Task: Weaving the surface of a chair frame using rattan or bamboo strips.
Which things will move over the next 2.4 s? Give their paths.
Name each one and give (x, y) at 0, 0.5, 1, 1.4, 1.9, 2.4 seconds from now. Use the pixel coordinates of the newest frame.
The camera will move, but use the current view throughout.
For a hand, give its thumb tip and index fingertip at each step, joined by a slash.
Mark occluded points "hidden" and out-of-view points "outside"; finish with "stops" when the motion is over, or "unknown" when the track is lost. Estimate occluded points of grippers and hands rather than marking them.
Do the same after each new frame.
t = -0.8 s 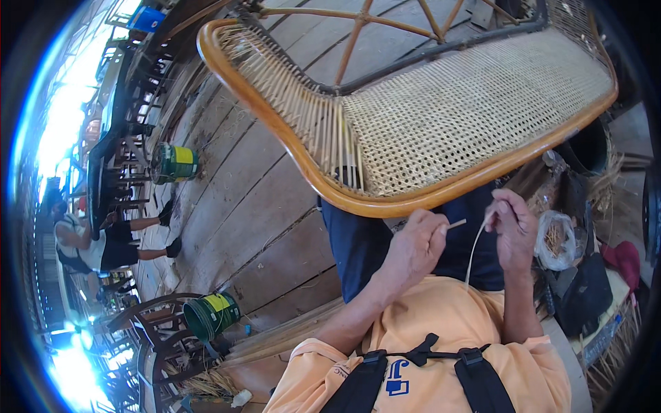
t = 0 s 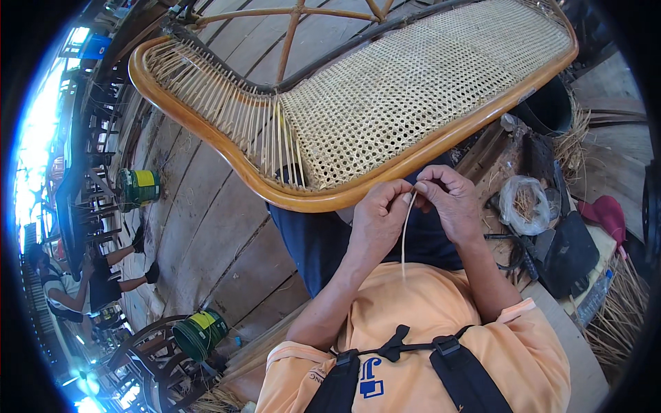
long pale rattan strip: (404, 232) (413, 224) (412, 229) (415, 234) (419, 241) (443, 212)
short tan rattan strip: (403, 217) (400, 223) (413, 197) (435, 186) (460, 173) (483, 162)
left hand: (407, 194)/(411, 189) (401, 208)/(412, 206) (404, 209)/(404, 206) (427, 189)/(428, 186) (448, 185)/(449, 179) (476, 169)/(474, 168)
right hand: (420, 183)/(418, 177) (431, 175)/(426, 173) (429, 180)/(425, 177) (437, 181)/(434, 176) (457, 176)/(458, 172) (515, 132)/(518, 135)

